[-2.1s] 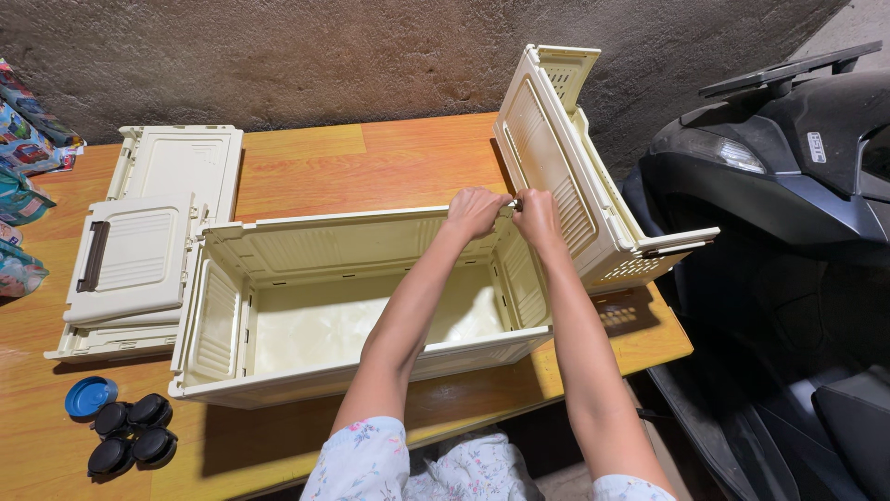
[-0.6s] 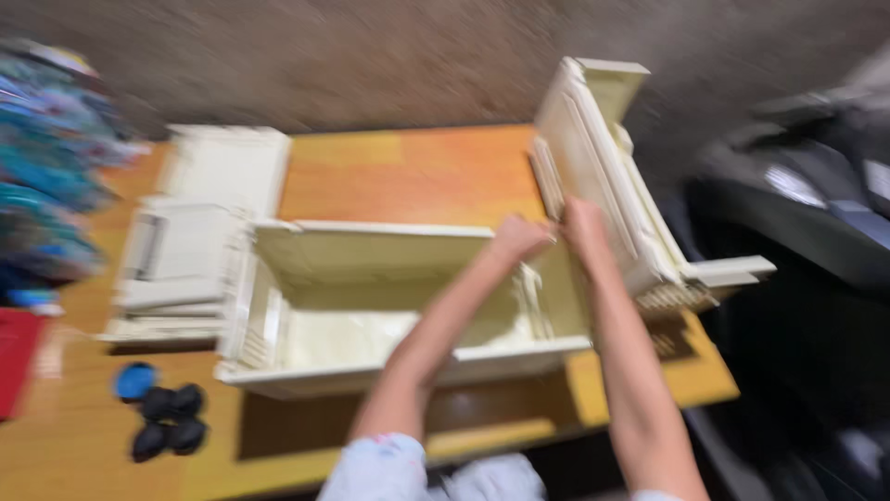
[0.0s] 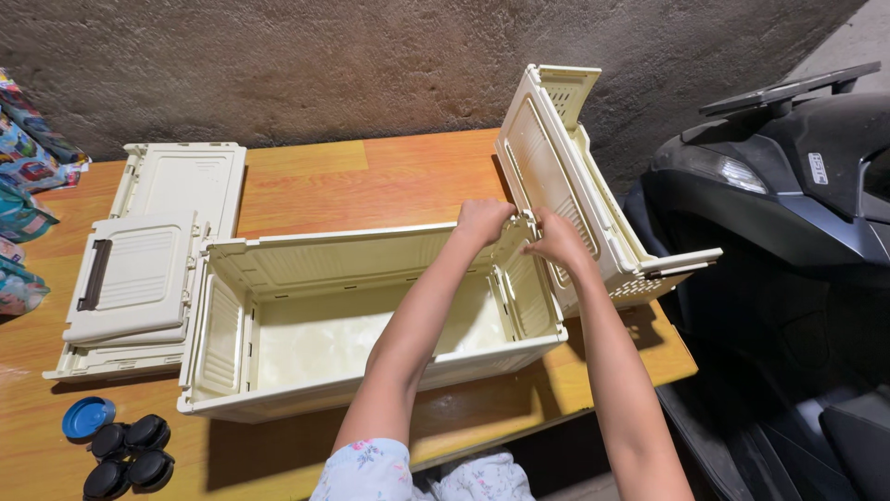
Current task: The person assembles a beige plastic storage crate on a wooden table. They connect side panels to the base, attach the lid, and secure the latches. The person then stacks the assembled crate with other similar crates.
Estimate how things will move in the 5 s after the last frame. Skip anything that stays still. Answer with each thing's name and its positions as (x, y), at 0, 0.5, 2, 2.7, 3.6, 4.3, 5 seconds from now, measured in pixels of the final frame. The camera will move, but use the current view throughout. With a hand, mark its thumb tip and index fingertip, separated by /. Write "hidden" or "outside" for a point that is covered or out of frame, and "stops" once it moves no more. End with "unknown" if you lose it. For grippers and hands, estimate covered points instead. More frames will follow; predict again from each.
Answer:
beige folding plastic storage crate: (375, 320) (381, 311) (383, 316) (379, 359) (419, 333) (487, 344) (490, 335)
left hand: (495, 223)/(507, 217) (480, 223)/(489, 223) (520, 328)/(495, 325) (495, 256)/(498, 266) (365, 260)/(349, 211) (368, 230)/(352, 201) (368, 207)/(373, 191)
right hand: (524, 254)/(533, 217) (549, 251)/(551, 236) (551, 280)/(558, 265) (500, 232)/(512, 214) (481, 217)/(485, 208) (420, 220)/(409, 198) (383, 215)/(393, 201)

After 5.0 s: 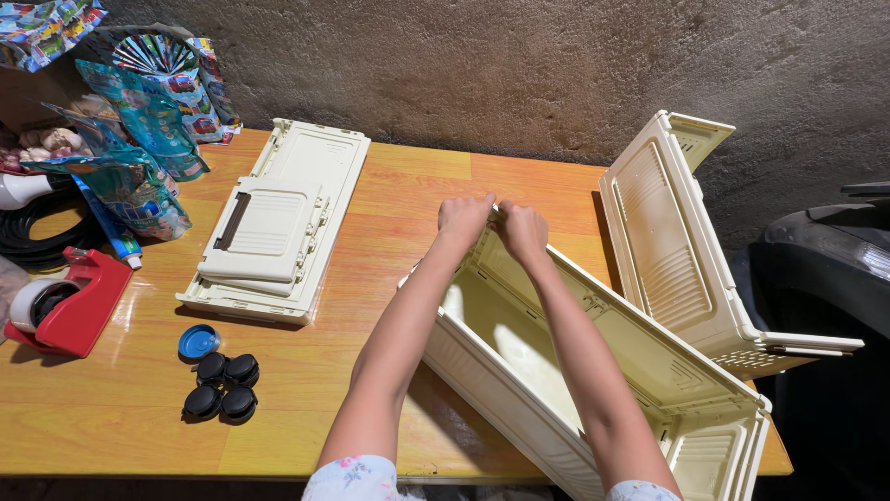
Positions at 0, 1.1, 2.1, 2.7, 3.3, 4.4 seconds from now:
left hand: (476, 215)/(483, 201) (476, 216)/(481, 199) (470, 202)/(473, 189) (462, 212)/(469, 192) (463, 223)/(443, 211) (455, 221)/(449, 205)
right hand: (489, 225)/(501, 214) (487, 221)/(500, 216) (480, 217)/(483, 227) (515, 253)/(519, 239) (538, 248)/(551, 242) (539, 247)/(540, 232)

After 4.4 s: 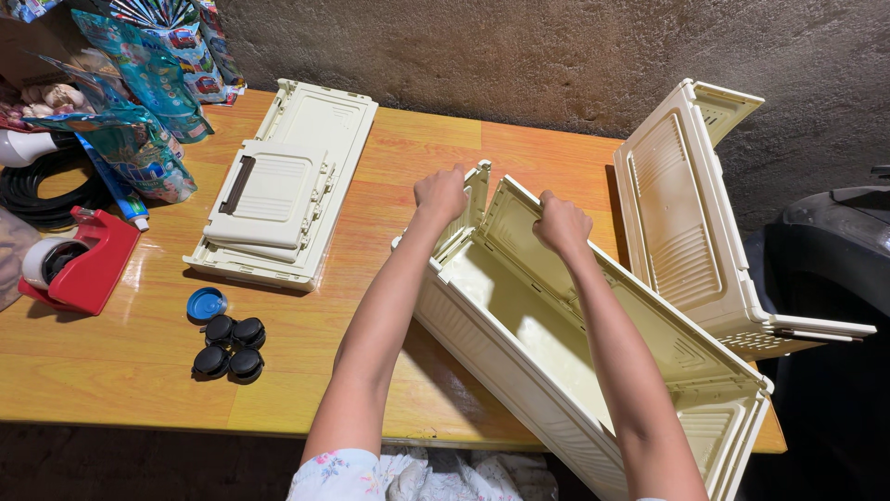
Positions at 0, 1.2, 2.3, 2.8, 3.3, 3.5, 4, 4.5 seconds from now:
left hand: (461, 194)/(455, 178) (481, 180)/(493, 174) (488, 178)/(490, 178) (473, 177)/(485, 170) (486, 180)/(493, 176) (485, 181)/(492, 176) (488, 178)/(495, 175) (477, 175)/(485, 168)
right hand: (546, 225)/(547, 209) (527, 218)/(536, 202) (526, 216)/(535, 204) (530, 215)/(541, 204) (520, 211)/(533, 212) (521, 211)/(535, 210) (520, 209)/(534, 208) (508, 230)/(523, 225)

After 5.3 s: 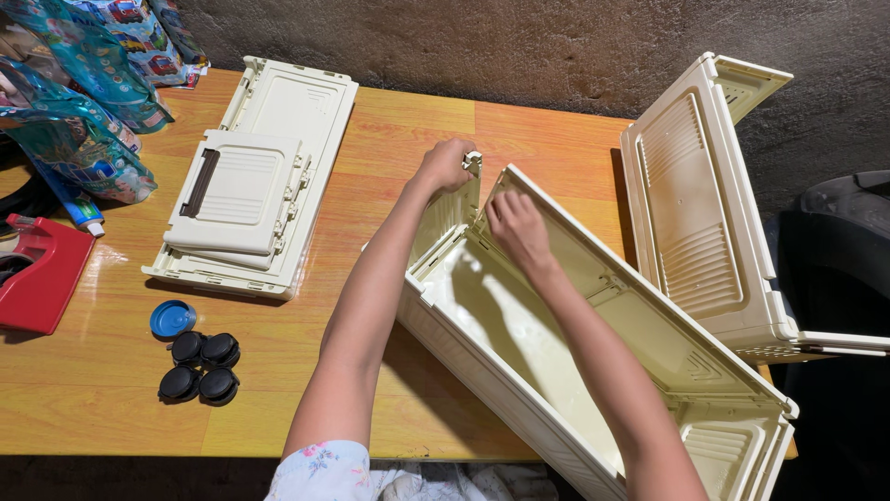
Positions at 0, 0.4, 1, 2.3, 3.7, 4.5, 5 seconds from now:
beige folding plastic storage crate: (563, 341) (563, 340) (558, 342) (571, 346) (574, 356) (482, 355) (454, 326)
left hand: (469, 178)/(471, 164) (471, 175)/(472, 162) (463, 175)/(467, 159) (480, 177)/(476, 162) (589, 346)/(534, 320) (524, 420)/(524, 397) (560, 265)/(562, 244)
right hand: (505, 210)/(498, 191) (498, 205)/(484, 167) (498, 219)/(478, 183) (500, 245)/(484, 216) (637, 302)/(643, 287) (510, 256)/(508, 251) (604, 225)/(626, 198)

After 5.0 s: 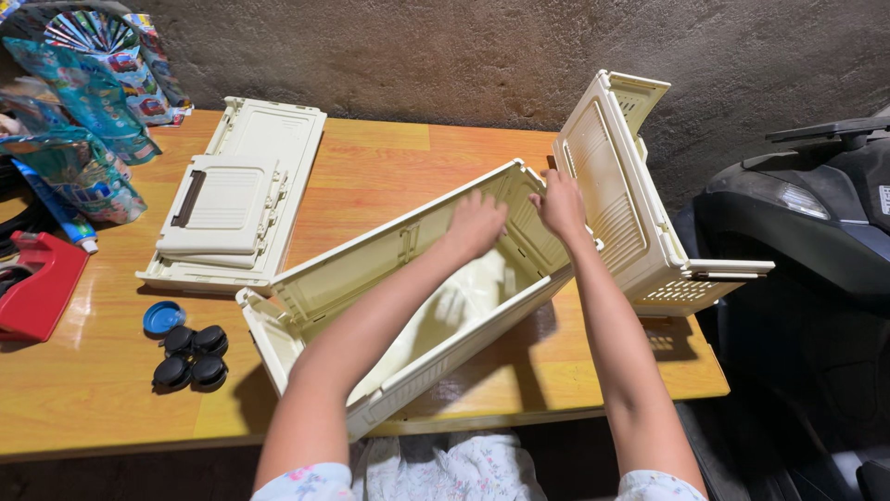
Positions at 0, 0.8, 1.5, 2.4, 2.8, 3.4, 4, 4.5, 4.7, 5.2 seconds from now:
beige folding plastic storage crate: (417, 295) (415, 308) (414, 303) (417, 304) (411, 307) (410, 303) (417, 307) (422, 315) stops
left hand: (497, 228)/(497, 212) (498, 181)/(500, 175) (501, 186)/(499, 172) (505, 181)/(505, 170) (504, 176)/(506, 169) (502, 183)/(505, 179) (492, 232)/(494, 220) (510, 289)/(513, 284) (509, 299)/(507, 289) (514, 252)/(500, 252)
right hand: (531, 197)/(544, 174) (520, 179)/(525, 173) (519, 174)/(525, 170) (522, 166)/(518, 165) (518, 163)/(516, 166) (521, 162)/(523, 167) (540, 184)/(546, 171) (560, 219)/(555, 183) (565, 222)/(556, 186) (591, 251)/(593, 244)

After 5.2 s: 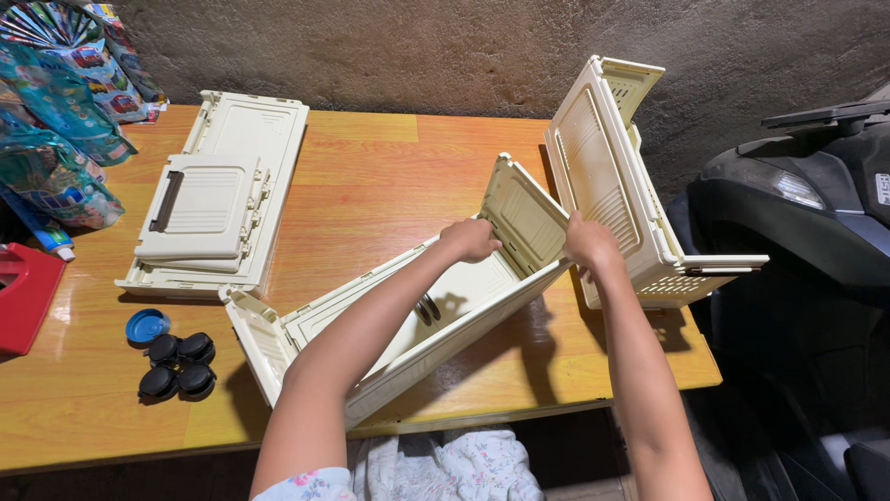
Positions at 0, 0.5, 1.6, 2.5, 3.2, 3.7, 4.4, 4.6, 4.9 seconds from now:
beige folding plastic storage crate: (414, 309) (416, 282) (463, 307) (477, 313) stops
left hand: (500, 245)/(487, 245) (448, 198)/(435, 194) (379, 175)/(377, 145) (384, 174)/(386, 156) (389, 168)/(382, 162) (384, 173)/(383, 158) (383, 177)/(381, 163) (382, 172)/(379, 159) (381, 185)/(376, 163)
right hand: (578, 241)/(580, 234) (517, 161)/(518, 145) (448, 185)/(414, 150) (395, 178)/(405, 168) (401, 169)/(405, 175) (401, 178)/(399, 176) (403, 177)/(405, 180) (400, 183)/(404, 185) (406, 209)/(408, 189)

